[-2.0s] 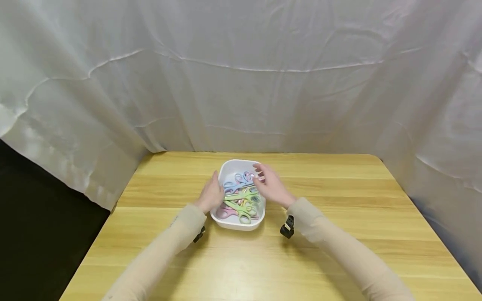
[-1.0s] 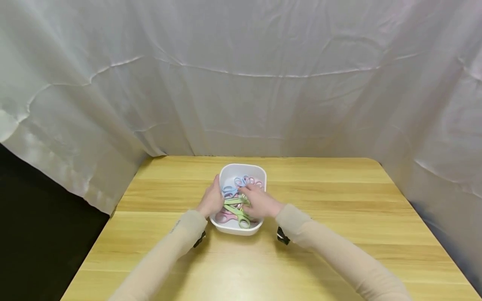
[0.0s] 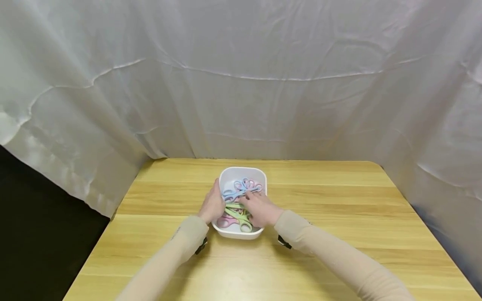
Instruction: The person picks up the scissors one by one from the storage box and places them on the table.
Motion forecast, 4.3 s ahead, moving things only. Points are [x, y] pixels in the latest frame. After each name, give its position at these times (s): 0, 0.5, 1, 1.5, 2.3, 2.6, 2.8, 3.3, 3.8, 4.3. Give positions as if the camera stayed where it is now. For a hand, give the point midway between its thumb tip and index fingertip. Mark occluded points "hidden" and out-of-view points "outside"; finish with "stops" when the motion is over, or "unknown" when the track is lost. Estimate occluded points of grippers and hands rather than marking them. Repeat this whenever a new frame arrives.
green scissors: [237, 206] [237, 206] [238, 209] [240, 209] [243, 212] [244, 212] [243, 212] [245, 209] [247, 205] [249, 200]
right hand: [246, 210] [246, 211] [245, 210] [246, 209] [246, 215] [243, 215] [243, 214] [243, 209] [243, 204] [245, 198]

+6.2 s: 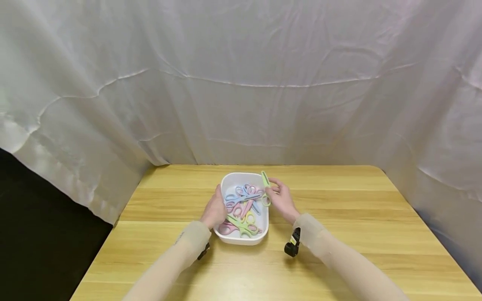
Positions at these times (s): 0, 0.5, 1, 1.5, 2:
green scissors: [268, 187] [278, 184] [282, 189] [284, 195] [281, 197]
right hand: [269, 183] [280, 181] [284, 184] [285, 191] [283, 192]

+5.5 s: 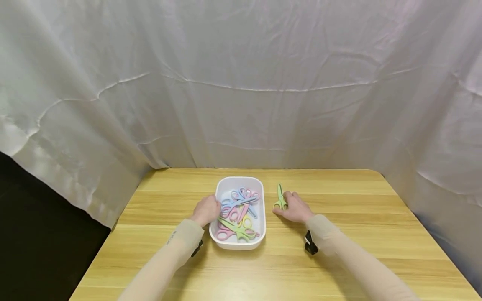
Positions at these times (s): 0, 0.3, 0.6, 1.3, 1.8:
right hand: [280, 202] [281, 198] [278, 195] [261, 193] [243, 193]

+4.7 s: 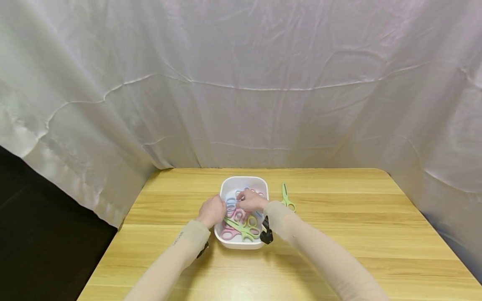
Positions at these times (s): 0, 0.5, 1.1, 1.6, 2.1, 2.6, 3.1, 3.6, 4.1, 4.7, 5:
blue scissors: [237, 203] [240, 210] [242, 213] [242, 213] [242, 212] [245, 212] [246, 209] [247, 205] [246, 203] [246, 199] [247, 198]
right hand: [238, 204] [240, 205] [240, 209] [242, 210] [243, 211] [241, 208] [241, 203] [244, 191] stops

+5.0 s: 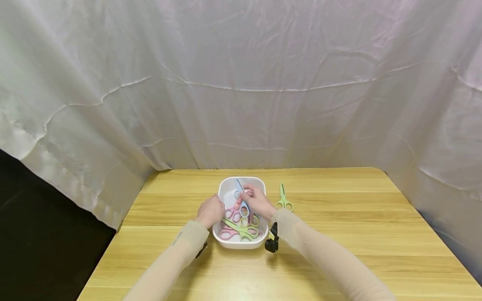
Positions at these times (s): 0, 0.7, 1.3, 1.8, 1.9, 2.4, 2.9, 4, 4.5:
blue scissors: [245, 198] [247, 194] [253, 194] [260, 191] [262, 190] [272, 189] [281, 190] [297, 193] [302, 196]
right hand: [242, 191] [245, 188] [251, 187] [259, 184] [260, 184] [270, 184] [279, 185] [294, 190] [300, 193]

